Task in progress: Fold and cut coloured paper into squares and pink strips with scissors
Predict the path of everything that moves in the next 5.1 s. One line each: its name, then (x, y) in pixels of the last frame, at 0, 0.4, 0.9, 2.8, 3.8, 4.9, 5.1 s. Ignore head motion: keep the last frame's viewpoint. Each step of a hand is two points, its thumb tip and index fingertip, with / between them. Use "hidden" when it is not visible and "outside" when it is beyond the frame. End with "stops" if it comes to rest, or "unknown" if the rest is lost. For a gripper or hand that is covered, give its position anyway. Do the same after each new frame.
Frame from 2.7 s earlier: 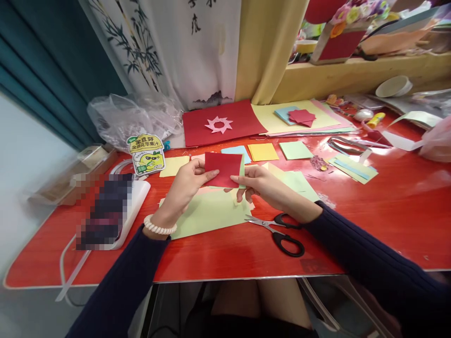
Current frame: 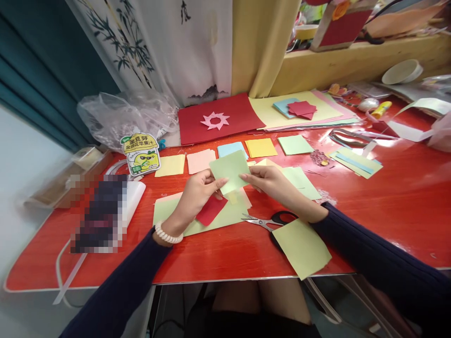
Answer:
green paper square: (230, 171) (232, 167) (294, 125) (300, 144) stops
pale yellow paper square: (302, 247) (302, 247) (302, 247) hidden (176, 164) stops
thin green paper offcuts: (239, 168) (239, 168) (239, 168) (239, 168) (255, 168) (265, 154) (282, 143)
left hand: (230, 178)/(225, 180) (232, 182)/(227, 180) (221, 175)/(221, 175) unknown
right hand: (238, 174)/(256, 185) (241, 173)/(259, 184) (306, 137)/(306, 143) (293, 172)/(294, 169) (305, 169)/(295, 162) (307, 166)/(300, 165) (308, 166)/(301, 166)

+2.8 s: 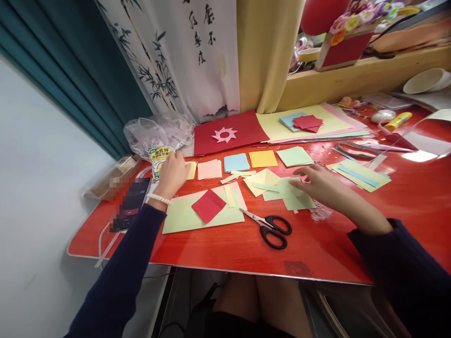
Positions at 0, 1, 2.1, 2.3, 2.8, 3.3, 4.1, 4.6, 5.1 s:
thin green paper offcuts: (237, 176) (252, 176) (261, 165) (274, 155) (277, 184) hidden hidden hidden hidden
pale yellow paper strip: (230, 195) (230, 195) (230, 195) (230, 195) hidden hidden (256, 177) (283, 190) hidden
right hand: (289, 182)/(293, 179) (294, 179)/(289, 172) (297, 177)/(291, 175) (298, 176)/(292, 176) (297, 177)/(292, 173) (287, 190)/(283, 183) (286, 187)/(286, 176) (285, 190)/(282, 178) (283, 195)/(286, 179)

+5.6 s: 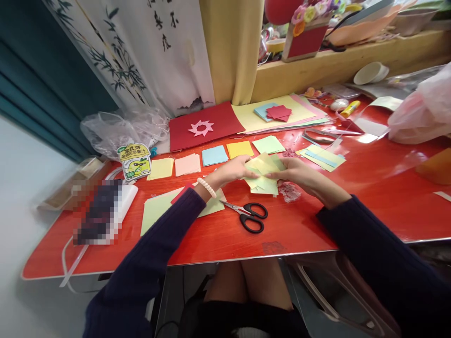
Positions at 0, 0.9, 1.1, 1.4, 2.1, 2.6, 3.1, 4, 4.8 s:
black-handled scissors: (247, 214) (247, 214) (247, 214) (243, 210) (268, 193) stops
red paper square: (182, 194) (190, 198) (189, 198) (188, 198) (190, 200) (190, 200) (188, 197) (186, 190) (182, 191)
long green paper sheet: (173, 207) (173, 207) (173, 207) (173, 207) (184, 206) (177, 207) (170, 199) (162, 200) (154, 202)
stack of long pink paper sheets: hidden hidden hidden hidden hidden hidden (197, 200) (204, 192) (196, 195)
pile of green and yellow paper scraps: (264, 174) (330, 159) stops
left hand: (263, 176)/(259, 168) (190, 210)/(186, 187) (192, 206)/(188, 188) (187, 206)/(183, 187) (180, 216)/(172, 193) (185, 220)/(182, 192) (188, 202)/(195, 183) (199, 207)/(200, 192) (191, 204)/(193, 183)

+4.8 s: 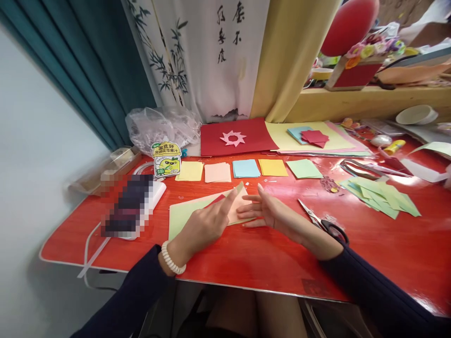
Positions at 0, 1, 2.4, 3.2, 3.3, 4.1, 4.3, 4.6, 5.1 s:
red paper square: (218, 199) hidden (275, 273) (275, 273) (275, 273) (275, 273) (275, 273) (275, 273) (276, 283)
long green paper sheet: (197, 207) hidden (284, 231) (285, 234) (285, 233) (284, 229) (285, 230) (283, 232) (323, 227)
stack of long pink paper sheets: (234, 207) (211, 211) stops
left hand: (224, 214)/(236, 194) (225, 231)/(221, 198) (236, 237)/(232, 229) (236, 236)/(231, 226) (236, 236)/(232, 226) (236, 229)/(230, 228) (235, 229)/(228, 227) (231, 224)/(225, 213) (260, 315)/(284, 299)

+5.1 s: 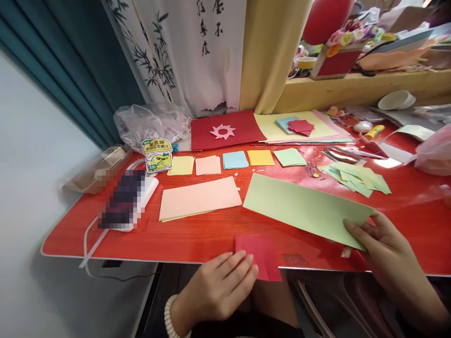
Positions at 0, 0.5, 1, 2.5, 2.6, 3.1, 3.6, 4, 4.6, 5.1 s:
red paper square: (257, 257) (255, 215) (243, 220) (247, 225) (247, 227) (240, 225) (236, 225) (234, 225) (235, 224) (245, 186)
long green paper sheet: (304, 209) (300, 222) (294, 227) (288, 227) (289, 228) (284, 221) (279, 220) (277, 221) (275, 225) (295, 176)
left hand: (242, 283)/(263, 269) (241, 243)/(257, 225) (235, 212)/(229, 197) (238, 233)/(246, 217) (237, 232)/(244, 215) (232, 219)/(233, 217) (229, 220)/(231, 220) (229, 225)/(231, 217) (231, 220)/(224, 224) (244, 187)/(240, 184)
right hand: (339, 223)/(346, 217) (337, 238)/(349, 229) (333, 239)/(338, 221) (327, 235)/(332, 218) (327, 235)/(334, 218) (328, 231)/(324, 224) (317, 230)/(312, 221) (317, 230)/(312, 220) (318, 226)/(314, 218) (260, 193)/(258, 196)

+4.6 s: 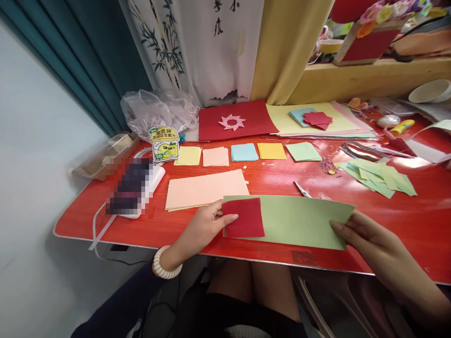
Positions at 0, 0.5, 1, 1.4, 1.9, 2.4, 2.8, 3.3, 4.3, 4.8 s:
red paper square: (243, 218) (256, 179) (252, 173) (252, 176) (256, 173) (255, 174) (257, 173) (256, 172) (228, 210) (229, 209)
long green paper sheet: (285, 221) (313, 170) (306, 157) (286, 168) (291, 164) (287, 165) (286, 167) (288, 165) (268, 201) (270, 207)
left hand: (239, 214)/(232, 217) (255, 180)/(250, 177) (246, 170)/(248, 163) (246, 174)/(248, 172) (252, 179)/(255, 173) (252, 181)/(255, 174) (252, 181)/(256, 173) (257, 178)/(256, 172) (228, 209)/(233, 202) (227, 207)/(234, 203)
right hand: (333, 225)/(328, 217) (273, 187)/(270, 190) (272, 175)/(271, 178) (266, 182)/(262, 188) (269, 182)/(264, 186) (269, 183)/(264, 186) (271, 183)/(263, 186) (270, 183)/(261, 190) (304, 211)/(301, 207) (309, 209)/(308, 199)

